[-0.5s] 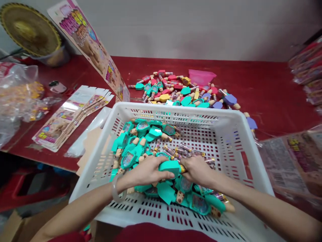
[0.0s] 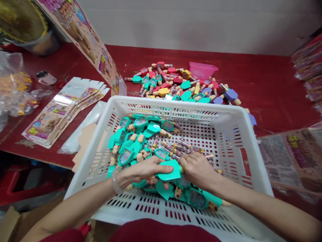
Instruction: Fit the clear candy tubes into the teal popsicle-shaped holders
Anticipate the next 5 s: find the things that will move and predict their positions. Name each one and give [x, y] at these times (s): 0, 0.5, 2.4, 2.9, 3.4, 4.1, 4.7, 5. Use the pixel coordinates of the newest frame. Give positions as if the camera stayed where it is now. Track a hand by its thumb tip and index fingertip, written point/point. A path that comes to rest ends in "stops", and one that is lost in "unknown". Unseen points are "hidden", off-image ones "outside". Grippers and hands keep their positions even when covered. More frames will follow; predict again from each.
teal popsicle-shaped holder: [169, 169] [165, 167] hidden hidden [164, 173] [164, 165] hidden hidden
left hand: [174, 168]/[168, 178] [172, 167]/[167, 173] [131, 172]/[137, 165] unknown

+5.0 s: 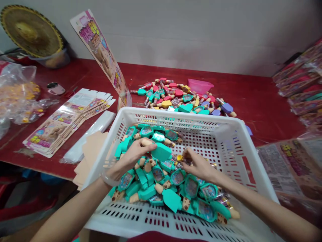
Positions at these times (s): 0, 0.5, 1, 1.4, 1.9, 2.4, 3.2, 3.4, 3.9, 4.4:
teal popsicle-shaped holder: [160, 151] [170, 172] [172, 175] [174, 185] [175, 194] [172, 185] [173, 184] [171, 183] [179, 123] [188, 99]
clear candy tube with yellow cap: [185, 160] [185, 175] [190, 177] [189, 186] [188, 186] [186, 186] [188, 188] [186, 184] [196, 134] hidden
left hand: [158, 145]/[153, 146] [175, 181]/[171, 169] [176, 184]/[171, 176] [179, 192]/[173, 183] [182, 198]/[172, 197] [178, 192]/[170, 189] [172, 192]/[171, 184] [176, 192]/[169, 191] [160, 149]/[158, 133] [158, 160]/[159, 152]
right hand: [183, 162]/[183, 158] [184, 177]/[183, 174] [188, 175]/[187, 175] [189, 180]/[188, 183] [190, 195]/[189, 193] [187, 187]/[186, 186] [184, 194]/[186, 193] [186, 181]/[184, 181] [184, 140]/[187, 141] [170, 152]/[173, 151]

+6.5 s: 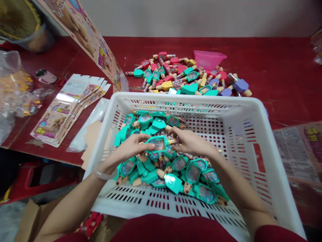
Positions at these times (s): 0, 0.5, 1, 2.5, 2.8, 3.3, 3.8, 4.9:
teal popsicle-shaped holder: [156, 144] [159, 136] [158, 136] [193, 76] stops
clear candy tube with yellow cap: [174, 141] [179, 130] [177, 126] hidden hidden hidden hidden hidden
teal popsicle-shaped holder: hidden hidden hidden [146, 136] [144, 134] [156, 130] [154, 138] [150, 139]
clear candy tube with yellow cap: hidden hidden hidden [160, 140] [163, 136] [175, 131] [172, 134] [166, 136]
left hand: [157, 146]/[153, 142] [156, 144]/[153, 136] [155, 144]/[151, 135] [143, 141]/[139, 138] [141, 123]/[135, 126] [141, 124]/[138, 127] [153, 140]/[152, 131] [156, 143]/[152, 133]
right hand: [174, 147]/[168, 137] [176, 131]/[179, 135] [181, 123]/[183, 127] [165, 140]/[158, 137] [166, 139]/[163, 137] [171, 135]/[170, 129] [169, 136]/[165, 131] [165, 138]/[163, 133]

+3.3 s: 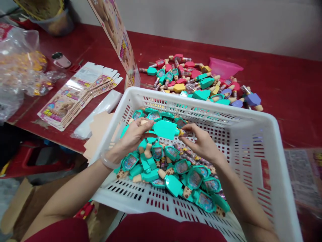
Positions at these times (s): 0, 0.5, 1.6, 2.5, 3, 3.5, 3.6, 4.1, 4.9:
teal popsicle-shaped holder: [165, 129] [163, 137] [161, 137] [165, 145] [167, 141] [167, 144] [167, 142] [166, 141] [187, 97]
clear candy tube with yellow cap: [186, 133] [182, 136] [174, 137] [184, 145] [188, 138] [189, 134] [188, 134] [188, 133] [208, 106]
left hand: [156, 121]/[151, 124] [164, 139]/[162, 130] [165, 143]/[162, 132] [165, 144]/[165, 139] [167, 141]/[165, 139] [167, 145]/[164, 149] [170, 150]/[168, 143] [169, 147]/[165, 146] [160, 134]/[157, 114]
right hand: [181, 137]/[182, 131] [179, 138]/[175, 132] [173, 139]/[171, 133] [177, 147]/[173, 140] [190, 144]/[182, 131] [194, 134]/[190, 130] [194, 130]/[191, 133] [196, 133]/[190, 123] [215, 113]/[212, 107]

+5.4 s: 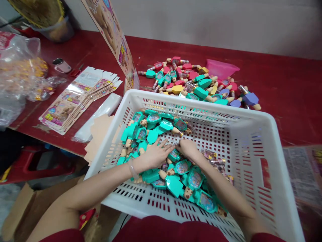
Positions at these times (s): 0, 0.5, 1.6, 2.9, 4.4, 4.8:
teal popsicle-shaped holder: hidden hidden [166, 139] [170, 143] [173, 144] [176, 146]
clear candy tube with yellow cap: hidden [184, 134] [186, 138] [191, 134] [195, 144] [196, 151]
left hand: [165, 159]/[176, 147] [161, 162]/[168, 153] [170, 149]/[164, 132] [170, 152]/[165, 149] [173, 149]/[159, 149] [165, 145]/[174, 139]
right hand: [177, 145]/[179, 146] [183, 135]/[186, 131] [184, 142]/[182, 135] [193, 133]/[189, 130] [203, 148]/[197, 139] [195, 147]/[203, 162]

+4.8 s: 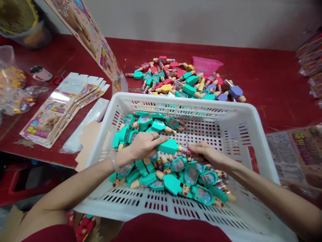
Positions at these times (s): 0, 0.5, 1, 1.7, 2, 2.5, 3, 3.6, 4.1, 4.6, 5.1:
teal popsicle-shaped holder: [168, 146] [165, 154] [166, 154] [166, 156] [166, 152] [168, 151] [168, 149] [165, 151] [164, 145] [176, 116] hidden
clear candy tube with yellow cap: [188, 149] [185, 155] [185, 155] [185, 157] [186, 155] [188, 153] [188, 150] [185, 155] [185, 146] [191, 111] hidden
left hand: [157, 147]/[166, 140] [166, 160]/[160, 160] [167, 160]/[159, 162] [166, 163]/[163, 160] [162, 156]/[163, 150] [161, 154]/[166, 145] [162, 153]/[164, 144] [163, 158]/[159, 154] [167, 152]/[157, 150] [159, 143]/[160, 133] [154, 169]/[148, 163]
right hand: [186, 145]/[196, 159] [190, 161]/[183, 151] [188, 159]/[182, 151] [187, 161]/[182, 154] [184, 153]/[181, 156] [186, 148]/[186, 161] [193, 145]/[195, 158] [187, 153]/[194, 163] [187, 150]/[185, 146] [209, 117]/[208, 105] [184, 151]/[185, 149]

